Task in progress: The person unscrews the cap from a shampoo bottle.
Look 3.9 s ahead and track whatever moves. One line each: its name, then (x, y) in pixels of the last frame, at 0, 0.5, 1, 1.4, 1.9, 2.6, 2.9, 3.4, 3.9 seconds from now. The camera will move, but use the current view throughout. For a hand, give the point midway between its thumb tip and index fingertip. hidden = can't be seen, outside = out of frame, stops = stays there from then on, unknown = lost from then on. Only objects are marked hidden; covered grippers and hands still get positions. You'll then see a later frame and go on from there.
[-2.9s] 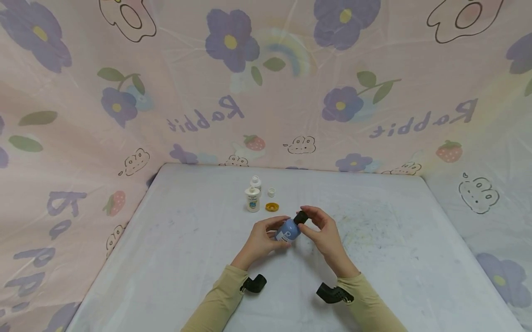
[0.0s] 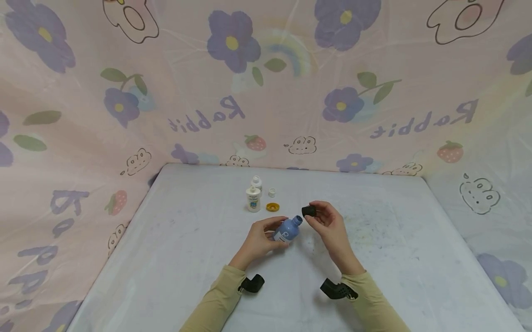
blue shampoo bottle: (287, 231) (283, 229) (274, 226) (262, 221) (249, 218) (248, 216) (248, 217) (249, 218) hidden
black bottle cap: (309, 211) (311, 213) (302, 215) (293, 218) (286, 218) (277, 218) (276, 220) (273, 223) hidden
left hand: (291, 233) (286, 232) (276, 229) (265, 224) (253, 221) stops
right hand: (310, 212) (309, 214) (301, 216) (294, 219) (286, 220) (279, 221) (279, 221) (276, 225) unknown

